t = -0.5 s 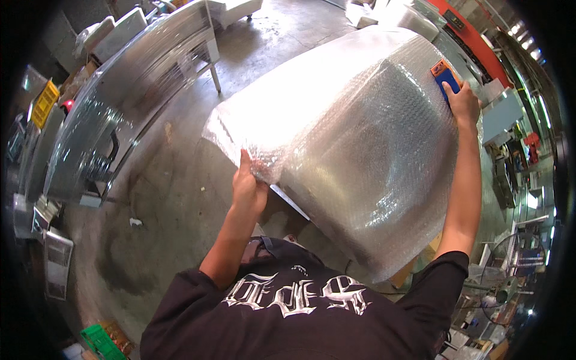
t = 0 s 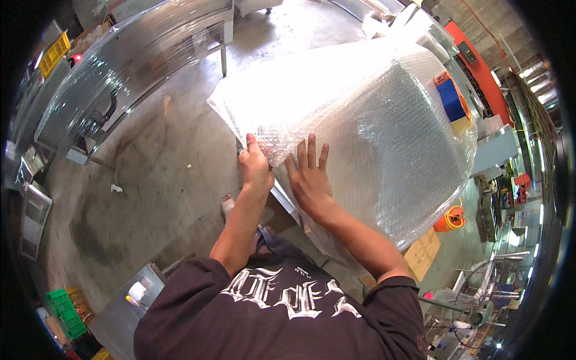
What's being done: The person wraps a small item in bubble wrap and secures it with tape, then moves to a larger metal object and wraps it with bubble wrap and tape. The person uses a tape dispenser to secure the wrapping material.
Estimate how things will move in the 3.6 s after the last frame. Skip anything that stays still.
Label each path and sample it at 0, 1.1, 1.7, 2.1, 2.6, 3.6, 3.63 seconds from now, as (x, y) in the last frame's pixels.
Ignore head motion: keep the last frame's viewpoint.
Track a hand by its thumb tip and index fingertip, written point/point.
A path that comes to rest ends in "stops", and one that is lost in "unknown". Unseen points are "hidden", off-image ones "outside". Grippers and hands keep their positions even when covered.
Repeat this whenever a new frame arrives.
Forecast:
blue and orange tape dispenser: (453, 102) (453, 102) (453, 102) (453, 102) (454, 106) (275, 179) (276, 182)
large bubble wrap sheet: (351, 135) (342, 145) (327, 122) (340, 115) (342, 115) (320, 128) (321, 129)
left hand: (245, 133)/(265, 134) (266, 146)/(280, 164) (251, 131)/(238, 126) (260, 136)/(250, 127) (260, 137)/(251, 125) (274, 160)/(302, 165) (273, 159)/(302, 165)
right hand: (294, 172)/(292, 153) (296, 185)/(284, 163) (293, 188)/(285, 168) (320, 168)/(319, 146) (451, 109)/(464, 114) (270, 165)/(277, 195) (272, 167)/(278, 197)

